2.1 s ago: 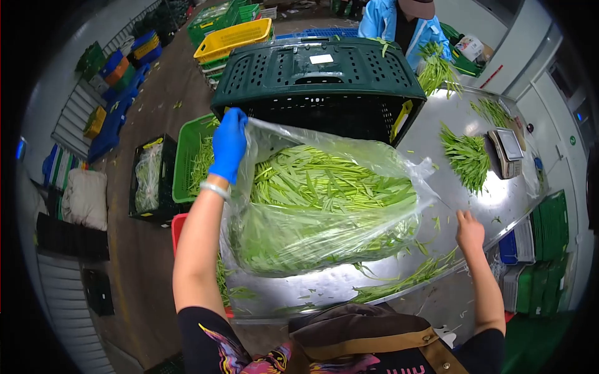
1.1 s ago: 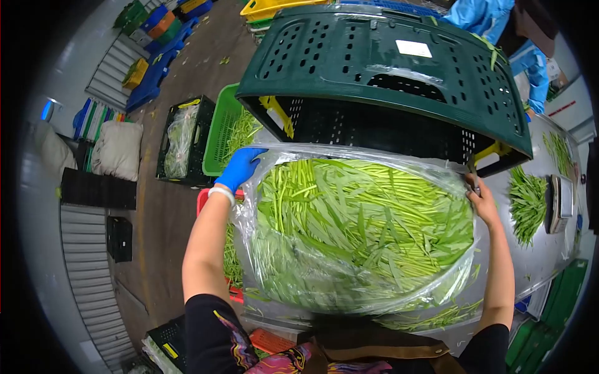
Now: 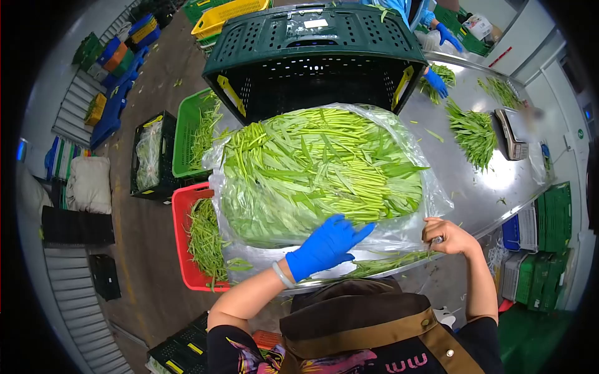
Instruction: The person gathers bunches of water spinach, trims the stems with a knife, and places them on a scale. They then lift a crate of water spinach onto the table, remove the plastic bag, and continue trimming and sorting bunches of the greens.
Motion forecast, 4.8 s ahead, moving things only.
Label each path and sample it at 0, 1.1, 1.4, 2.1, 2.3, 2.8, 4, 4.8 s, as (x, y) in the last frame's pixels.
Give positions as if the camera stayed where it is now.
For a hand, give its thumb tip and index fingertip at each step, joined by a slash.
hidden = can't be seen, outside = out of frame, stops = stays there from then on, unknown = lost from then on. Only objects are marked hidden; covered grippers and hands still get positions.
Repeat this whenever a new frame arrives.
plastic bag of water spinach: (323, 182) (313, 175) (321, 173) stops
wooden-handled knife: (433, 240) hidden hidden (436, 193) (412, 214) (366, 219) (357, 230) (291, 262)
loose handful of water spinach: hidden hidden hidden (244, 196) (252, 190) (254, 182) (192, 232) (176, 247)
left hand: (351, 257)/(363, 231) (236, 215)/(248, 207) (254, 220)/(264, 208) (246, 193)/(250, 170) (260, 188)/(272, 172) (264, 186)/(272, 164) (168, 229)/(172, 223) (146, 247)/(149, 240)
right hand: (434, 245)/(429, 244) (411, 200)/(401, 201) (425, 184)/(415, 182) (420, 202)/(420, 191) (394, 218)/(394, 209) (355, 220)/(353, 214) (349, 233)/(347, 230) (290, 266)/(284, 257)

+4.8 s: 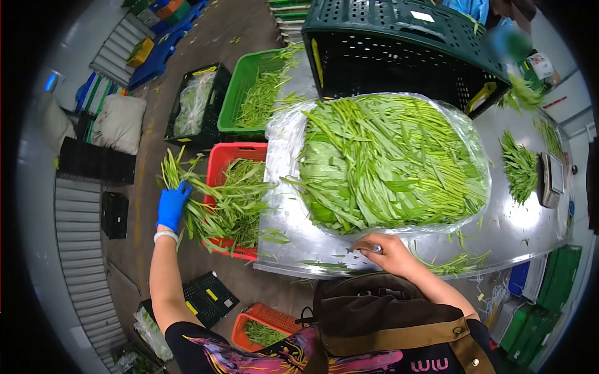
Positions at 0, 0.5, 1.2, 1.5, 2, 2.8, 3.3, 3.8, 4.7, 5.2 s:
wooden-handled knife: (367, 249) (384, 240) (371, 143) (379, 139) (359, 138) (357, 202) (465, 237) (469, 238) (454, 205) (456, 225)
loose handful of water spinach: (213, 204) (240, 195) (240, 195) (240, 195) (240, 195) hidden hidden hidden hidden hidden
bunch of water spinach: hidden hidden (353, 149) (353, 149) (346, 162) (338, 228) (427, 212) (428, 195) (448, 195) (452, 201)
single water spinach stalk: hidden (292, 181) (295, 165) (292, 129) hidden hidden hidden hidden hidden hidden
left hand: (181, 198)/(187, 191) (289, 177)/(292, 181) (302, 177)/(288, 164) (314, 162)/(291, 139) (339, 139)/(331, 134) (311, 248)/(301, 226) (414, 215)/(442, 190) (436, 218)/(456, 186) (437, 193)/(442, 162) (442, 205)/(456, 171)
right hand: (365, 253)/(361, 242) (380, 246)/(380, 235) (377, 169)/(379, 151) (376, 164)/(379, 149) (362, 160)/(365, 141) (331, 245)/(337, 208) (456, 231)/(463, 210) (457, 240)/(459, 234) (443, 211)/(442, 200) (459, 209)/(457, 195)

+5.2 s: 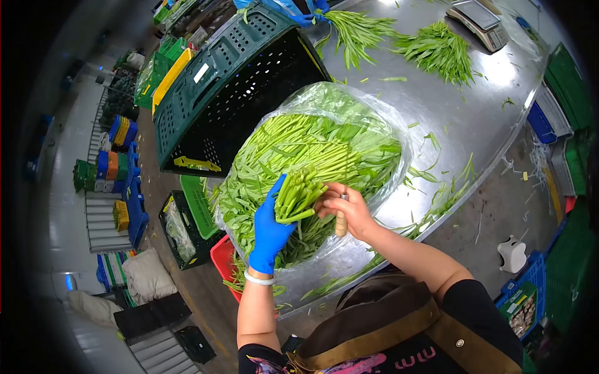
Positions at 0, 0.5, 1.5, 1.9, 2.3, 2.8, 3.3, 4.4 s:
wooden-handled knife: (342, 210) (316, 192) (236, 296) (237, 289) (259, 311) (267, 312) (347, 268) (383, 234)
bunch of water spinach: (298, 208) (204, 298) (261, 326) (274, 314) (276, 320) (284, 316) (276, 328) (313, 250)
left hand: (301, 214)/(284, 179) (174, 320)/(149, 296) (251, 322)/(241, 306) (270, 322)/(264, 305) (263, 325)/(265, 315) (271, 319)/(270, 310) (252, 314)/(250, 309) (263, 236)/(269, 228)
right hand: (327, 197)/(319, 185) (304, 203)/(297, 186) (248, 323)/(238, 294) (241, 312)/(241, 294) (269, 306)/(259, 307) (275, 306)/(271, 307) (359, 263)/(357, 261) (346, 175)/(342, 173)

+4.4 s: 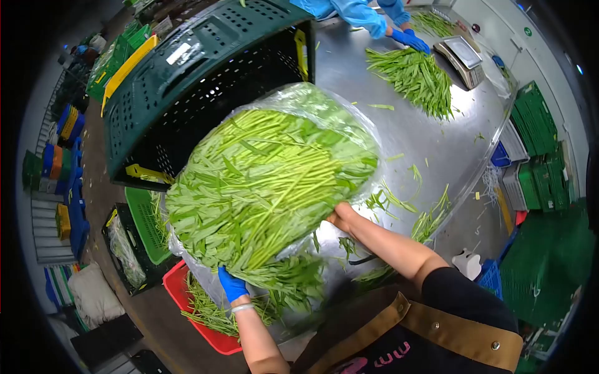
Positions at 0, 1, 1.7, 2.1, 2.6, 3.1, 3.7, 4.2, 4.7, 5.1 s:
plastic bag of water spinach: (271, 182) (261, 171) stops
bunch of water spinach: (281, 280) (328, 315) (320, 294) (338, 280) (337, 305) (352, 299) (355, 287) (358, 280) (349, 295) (365, 283)
left hand: (222, 263)/(228, 254) (263, 334)/(259, 327) (250, 318)/(249, 301) (286, 313)/(279, 299) (239, 310)/(237, 308) (245, 320)/(241, 316) (251, 315)/(246, 305) (248, 327)/(246, 312) (273, 328)/(274, 319) (250, 320)/(248, 307)
right hand: (324, 197)/(317, 195) (351, 340)/(314, 324) (339, 319)/(317, 301) (353, 293)/(313, 292) (367, 315)/(323, 322) (370, 310)/(330, 309) (389, 303)/(345, 294) (385, 311)/(371, 292) (384, 320)/(366, 302) (389, 321)/(364, 300)

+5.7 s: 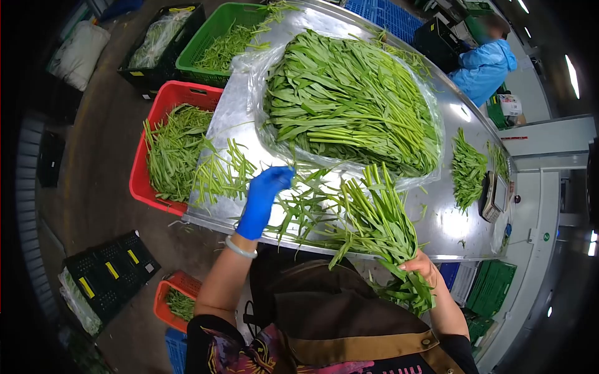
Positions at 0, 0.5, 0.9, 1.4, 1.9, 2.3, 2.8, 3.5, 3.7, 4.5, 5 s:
bunch of water spinach: (386, 234) (376, 237) (367, 241) (395, 232) (326, 212) (287, 207) (306, 228) (384, 189) (352, 216) (398, 222) (472, 217)
left hand: (288, 176)/(290, 170) (357, 219)/(361, 203) (343, 214)/(341, 172) (303, 215)/(308, 216) (322, 208)/(327, 179) (319, 219)/(330, 192) (333, 233)/(343, 221) (305, 203)/(310, 203) (339, 185)/(361, 189) (420, 197)/(426, 197) (433, 198)/(432, 199)
right hand: (400, 269)/(387, 244) (382, 272)/(377, 252) (382, 280)/(374, 257) (403, 269)/(398, 239) (346, 247)/(346, 218) (375, 212)/(393, 181) (379, 241)/(364, 226) (418, 245)/(424, 227) (397, 254)/(400, 239) (437, 255)/(442, 243) (493, 226)/(495, 220)

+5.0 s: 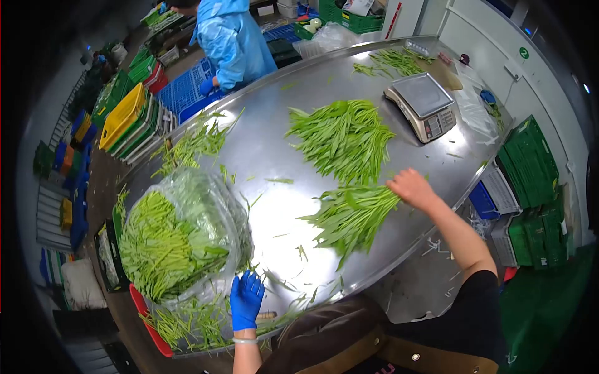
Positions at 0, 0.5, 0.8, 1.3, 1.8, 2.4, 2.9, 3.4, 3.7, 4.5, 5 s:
wooden-handled knife: (265, 316) (265, 316) (265, 316) (265, 316) (255, 316) (291, 290) hidden hidden hidden hidden hidden
bunch of water spinach: (354, 213) (372, 174) stops
bunch of water spinach: hidden hidden hidden hidden hidden hidden (167, 257) (167, 257) (167, 257) (149, 250) (141, 254)
left hand: (235, 280)/(246, 273) (263, 260)/(271, 257) (243, 279)/(252, 275) (212, 310)/(216, 305) (222, 321)/(217, 314) (163, 318)/(165, 316) (156, 277)/(141, 259) (159, 271)/(149, 246) (160, 271)/(148, 249) (135, 264)/(128, 247) (126, 261)/(115, 243)
right hand: (399, 190)/(390, 183) (402, 157)/(394, 148) (416, 173)/(415, 167) (314, 260)/(312, 249) (266, 319)/(261, 315) (292, 299)/(288, 290) (167, 268)/(155, 248) (174, 266)/(158, 241) (174, 266)/(163, 251) (150, 268)/(148, 242) (134, 259)/(128, 240)

